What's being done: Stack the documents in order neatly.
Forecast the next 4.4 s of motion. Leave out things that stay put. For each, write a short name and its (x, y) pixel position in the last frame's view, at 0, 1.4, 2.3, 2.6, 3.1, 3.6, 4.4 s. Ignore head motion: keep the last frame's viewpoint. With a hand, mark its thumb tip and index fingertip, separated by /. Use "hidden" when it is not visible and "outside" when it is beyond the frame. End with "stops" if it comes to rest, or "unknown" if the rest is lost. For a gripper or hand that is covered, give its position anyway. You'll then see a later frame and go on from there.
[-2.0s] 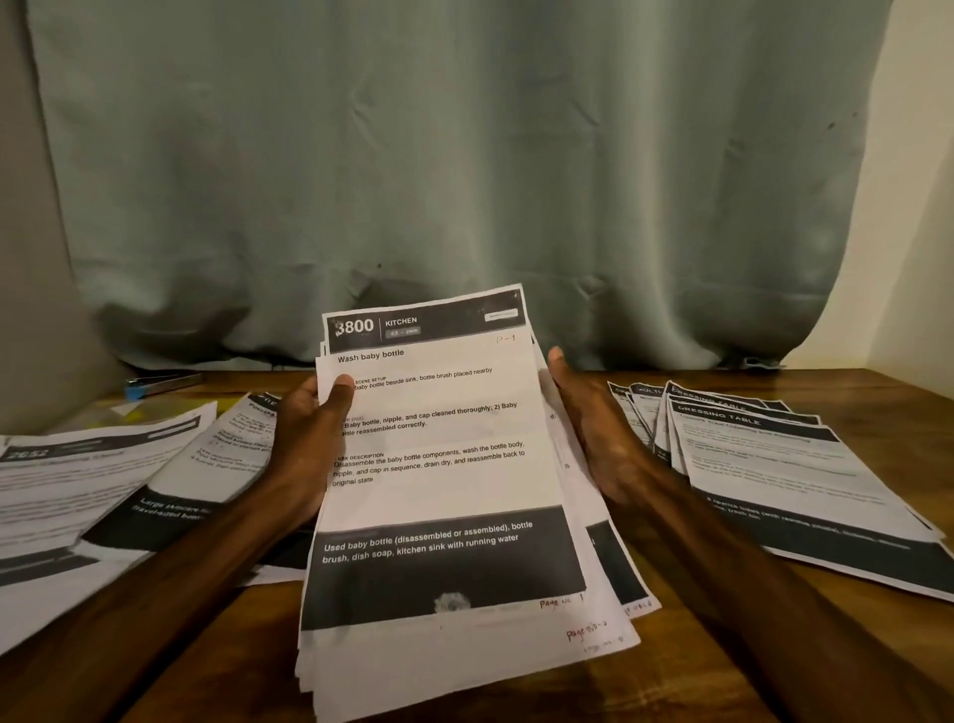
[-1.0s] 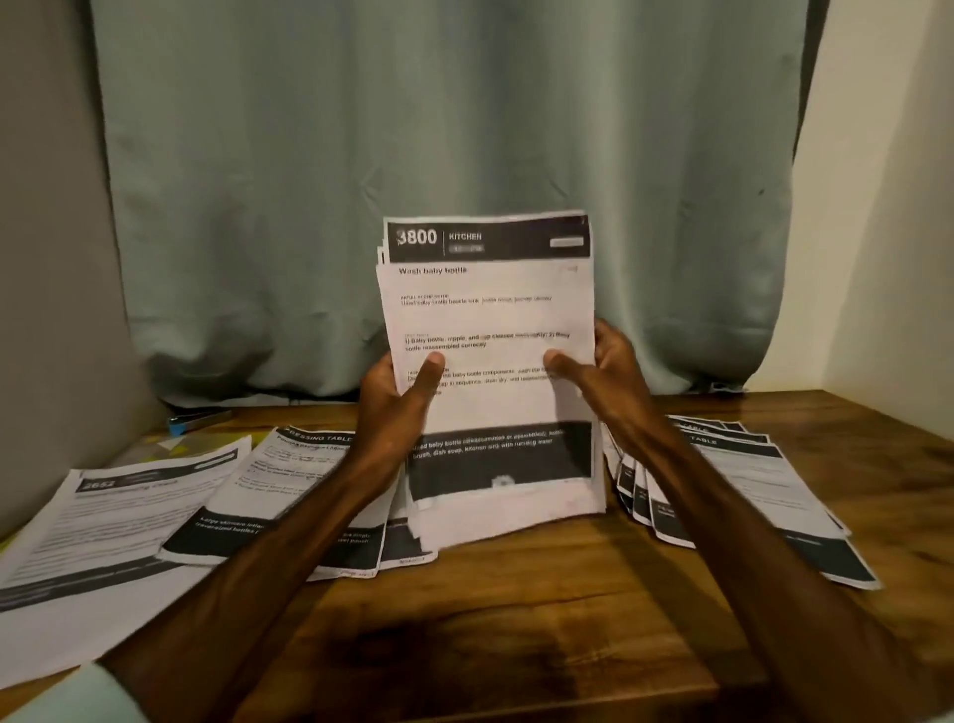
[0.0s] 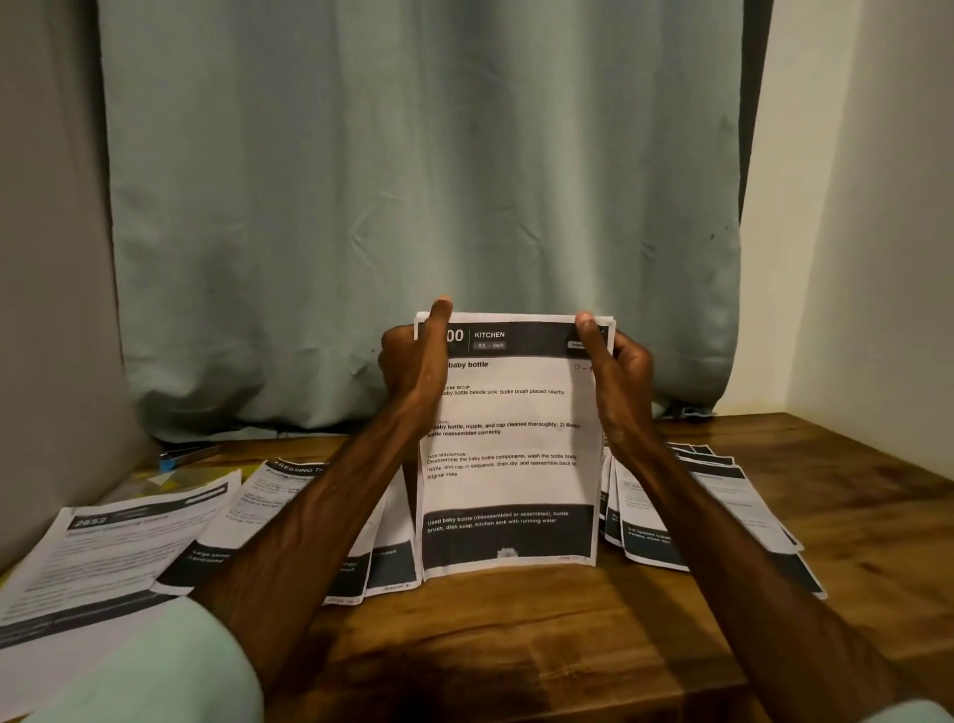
paper stack headed 3800 Kitchen: (511, 443) (513, 440) (517, 505) stops
paper stack with skincare lotion page: (283, 522) (283, 522) (307, 533) (300, 531) (325, 523) (335, 525) (340, 512)
left hand: (437, 298)/(448, 336) (447, 374)/(443, 403) (300, 534)/(261, 492) (305, 532)/(266, 488) (334, 526)/(303, 496) (339, 531)/(291, 503) (318, 475)/(304, 457)
right hand: (587, 322)/(572, 334) (560, 450)/(561, 433) (430, 502)/(438, 492) (357, 509)/(386, 491) (374, 519)/(387, 488) (371, 515)/(397, 481) (363, 515)/(398, 475)

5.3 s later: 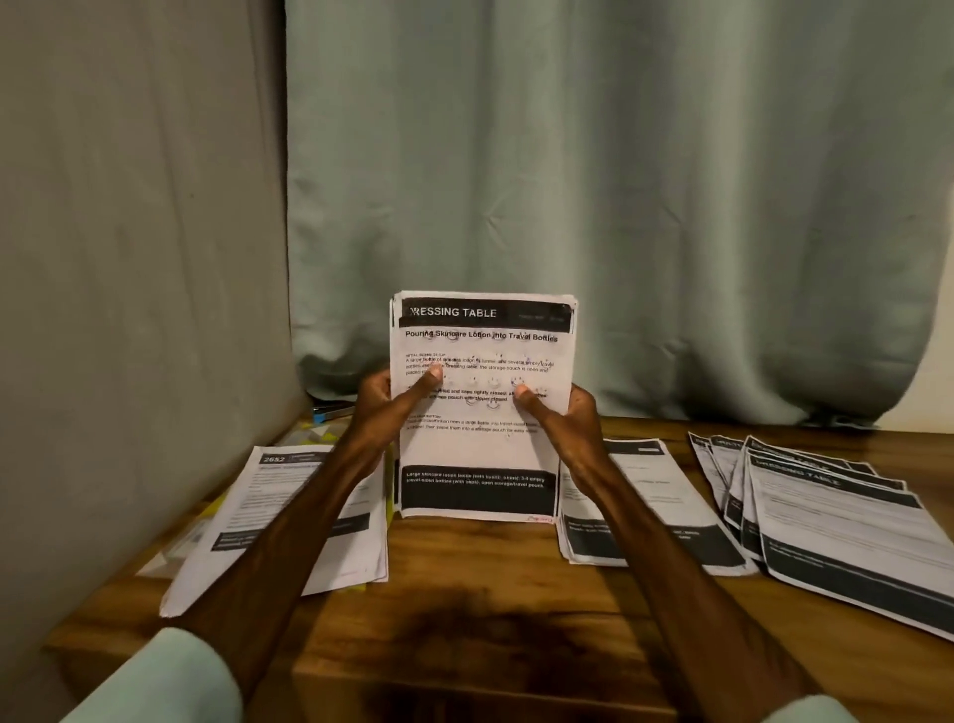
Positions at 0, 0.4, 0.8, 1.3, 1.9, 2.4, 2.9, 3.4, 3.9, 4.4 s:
paper stack with skincare lotion page: (481, 405) (482, 407) (486, 405) (471, 485) (461, 490) stops
fanned stack of Dressing Table papers: (838, 522) (838, 522) (838, 522) (838, 522) (838, 522) (838, 522) (827, 530) (828, 534) (807, 496) (801, 424)
lipstick tube cleaning sheet: (856, 534) (856, 534) (856, 534) (856, 534) (856, 534) (856, 534) (836, 542) (825, 545) (804, 514) (794, 446)
left hand: (437, 374)/(430, 369) (435, 339)/(443, 348) (448, 409)/(447, 408) (418, 489)/(398, 481) (438, 472)/(427, 459) (632, 479)/(628, 485) (799, 507)/(751, 472) (794, 491)/(758, 481) (787, 480)/(771, 460) (756, 415)/(749, 395)
right hand: (521, 393)/(528, 382) (521, 352)/(533, 344) (517, 437)/(517, 415) (520, 474)/(533, 461) (546, 473)/(547, 471) (741, 491)/(742, 492) (857, 540)/(920, 540) (862, 536)/(914, 530) (868, 524)/(917, 507) (892, 435)/(892, 424)

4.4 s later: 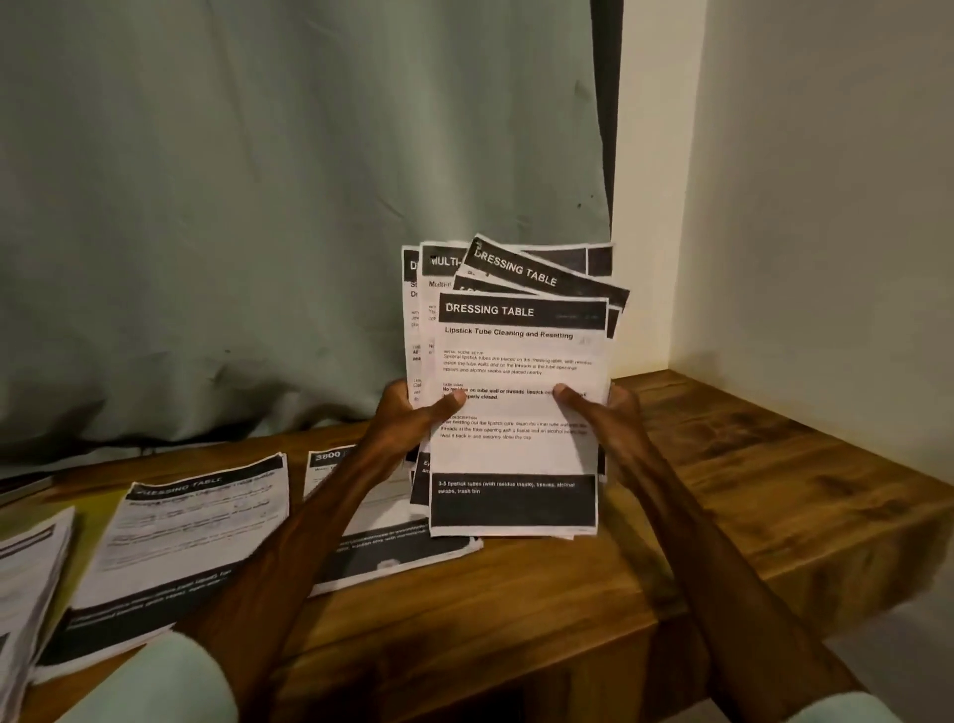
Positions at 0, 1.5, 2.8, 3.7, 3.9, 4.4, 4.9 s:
fanned stack of Dressing Table papers: (514, 395) (315, 548) (290, 523) (307, 550) (292, 558) (276, 557) (276, 557)
lipstick tube cleaning sheet: (519, 414) (360, 546) (305, 547) (353, 543) (340, 532) (332, 534) (329, 525)
eyebrow pencil sharpening sheet: hidden hidden (436, 529) (461, 526) (452, 526) (450, 529) (437, 491)
left hand: (460, 398)/(456, 379) (290, 490)/(291, 480) (237, 483)/(244, 467) (276, 461)/(281, 474) (271, 453)/(278, 467) (268, 456)/(276, 468) (258, 455)/(269, 463)
right hand: (559, 393)/(564, 383) (394, 481)/(392, 471) (423, 439)/(425, 435) (431, 447)/(425, 459) (430, 444)/(423, 459) (418, 467)/(422, 461) (450, 418)/(461, 415)

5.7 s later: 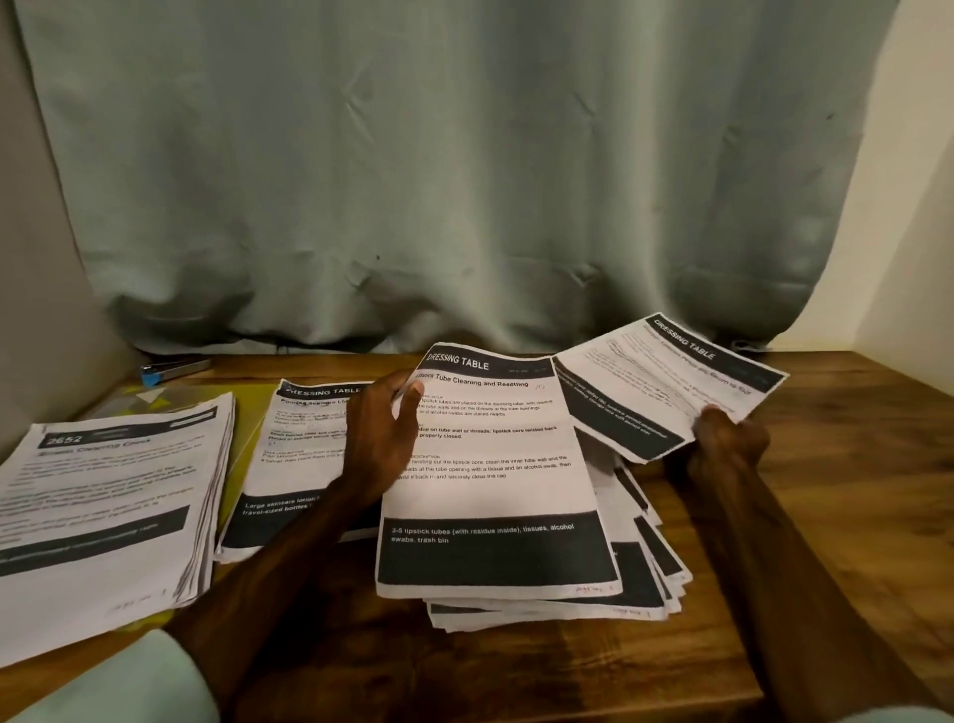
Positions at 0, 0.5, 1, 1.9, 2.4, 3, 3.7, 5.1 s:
lipstick tube cleaning sheet: (489, 467) (477, 472) (464, 579) (499, 586) (497, 589) (471, 573) (477, 564) (560, 516)
eyebrow pencil sharpening sheet: (663, 385) (652, 370) (499, 462) (486, 459) (482, 461) (463, 463) (461, 452) (449, 474)
bottle label replacement sheet: (604, 522) (604, 522) (604, 522) (604, 522) (604, 522) (608, 536) (581, 523) (717, 367)
left hand: (420, 375)/(434, 377) (415, 378)/(421, 385) (406, 383)/(420, 393) (430, 389)/(430, 382) (428, 389)/(426, 380) (408, 386)/(407, 379) (400, 382)/(401, 372) (400, 403)/(411, 396)
right hand: (705, 400)/(712, 407) (678, 403)/(687, 401) (548, 414)/(545, 401) (561, 399)/(554, 404) (579, 395)/(566, 403) (572, 435)/(592, 443) (576, 445)/(608, 451) (702, 412)/(720, 422)

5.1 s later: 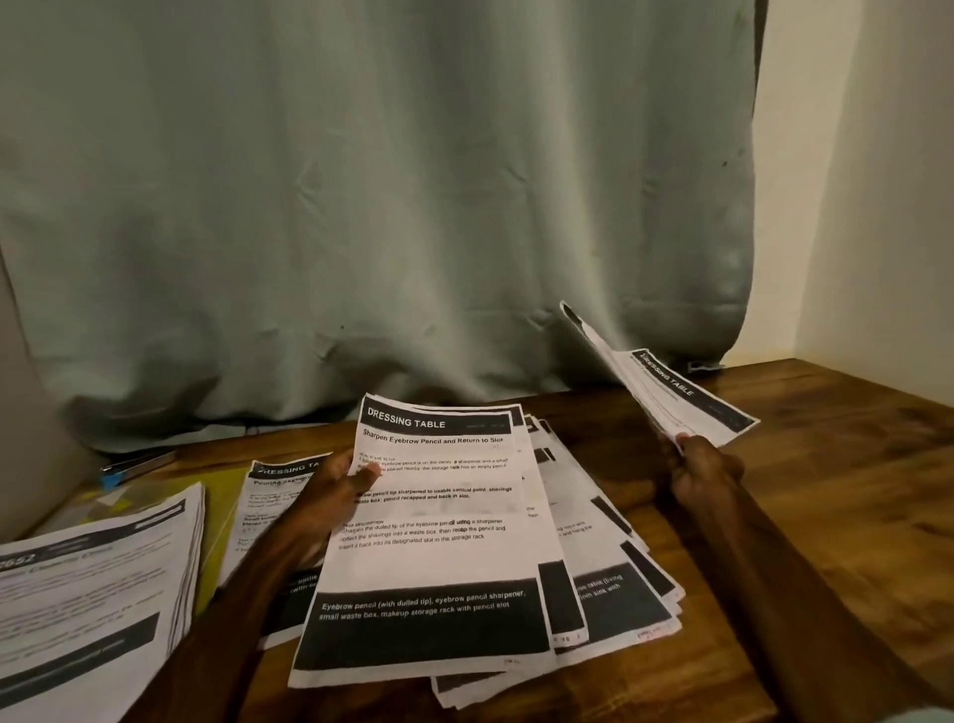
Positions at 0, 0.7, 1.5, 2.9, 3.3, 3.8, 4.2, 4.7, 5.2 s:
lipstick tube cleaning sheet: (552, 559) (526, 388) (501, 387) (520, 418) hidden hidden hidden hidden hidden
eyebrow pencil sharpening sheet: (435, 534) (393, 481) (358, 517) (373, 390) (386, 395) (341, 391) (356, 389) (361, 388) (343, 385)
bottle label replacement sheet: (663, 391) (490, 526) (448, 499) (444, 527) (454, 529) (422, 509) (433, 523) (429, 521) (422, 510)
Dressing Table printed sheet: (581, 544) (581, 544) (581, 544) (584, 479) (548, 467) (500, 417) (521, 415) (526, 411) (511, 393)
compact powder case cleaning sheet: hidden hidden hidden hidden (601, 555) (572, 524) (584, 504) (588, 444) (633, 371)
left hand: (377, 467)/(388, 459) (378, 456)/(390, 445) (374, 442)/(365, 443) (382, 453)/(378, 446) (388, 448)/(382, 450) (354, 447)/(352, 437) (366, 449)/(368, 439) (368, 447)/(367, 439) (356, 443)/(352, 434)
right hand: (668, 434)/(688, 441) (520, 453)/(523, 449) (575, 419)/(574, 397) (573, 424)/(566, 422) (539, 427)/(524, 439) (558, 501)/(587, 492) (583, 481)/(598, 478) (608, 403)/(626, 381) (678, 379)/(713, 359)

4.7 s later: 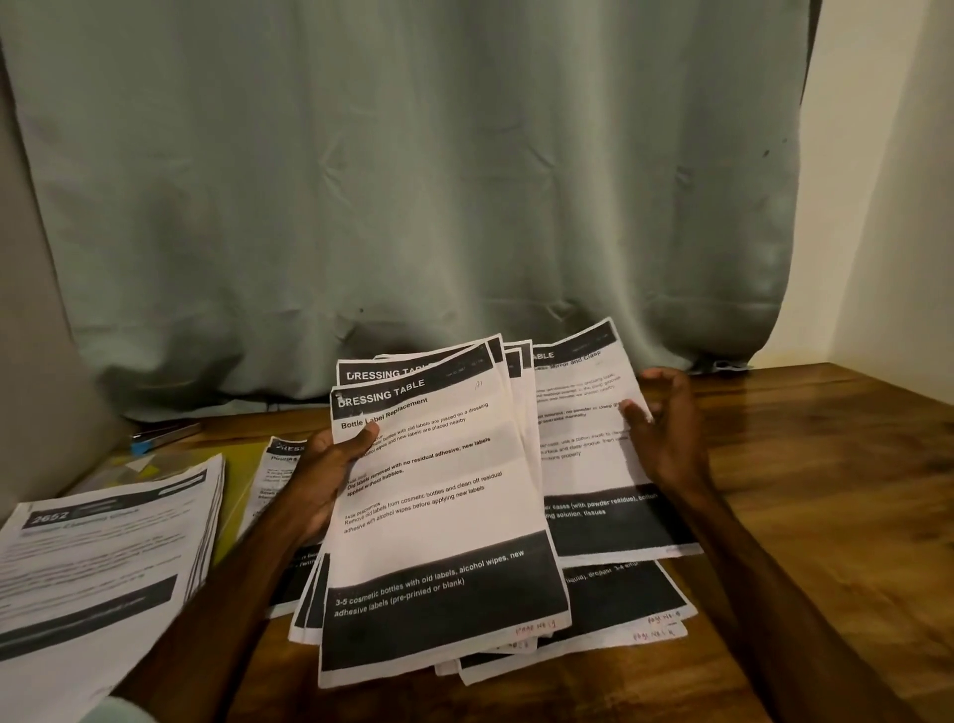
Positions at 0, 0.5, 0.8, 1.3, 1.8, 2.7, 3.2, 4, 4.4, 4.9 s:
eyebrow pencil sharpening sheet: (376, 371) (358, 368) (383, 359) (398, 364) (400, 367) (368, 369) (355, 372) (364, 372) (351, 376) (375, 377)
bottle label replacement sheet: (435, 507) (428, 495) (450, 500) (476, 499) (475, 513) (434, 498) (420, 488) (443, 491) (417, 479) (442, 493)
Dressing Table printed sheet: (529, 402) (512, 384) (549, 369) (570, 388) (582, 398) (596, 569) (596, 569) (596, 569) (578, 547) (600, 493)
compact powder case cleaning sheet: (599, 440) (651, 368) (636, 358) (551, 359) (592, 416) (686, 268) (572, 433) (529, 442) (505, 428) (525, 421)
left hand: (380, 430)/(379, 422) (367, 425)/(365, 416) (396, 421)/(396, 412) (400, 418)/(401, 419) (395, 422)/(401, 428) (368, 421)/(373, 424) (366, 425)/(374, 423) (371, 418)/(369, 422) (358, 419)/(362, 416) (378, 421)/(380, 421)
right hand: (624, 400)/(644, 378) (699, 378)/(738, 360) (632, 377)/(623, 363) (583, 393)/(575, 388) (577, 403)/(572, 407) (734, 283)/(777, 251) (612, 434)/(606, 423) (557, 448)/(566, 471) (543, 503)/(567, 462) (574, 439)/(579, 435)

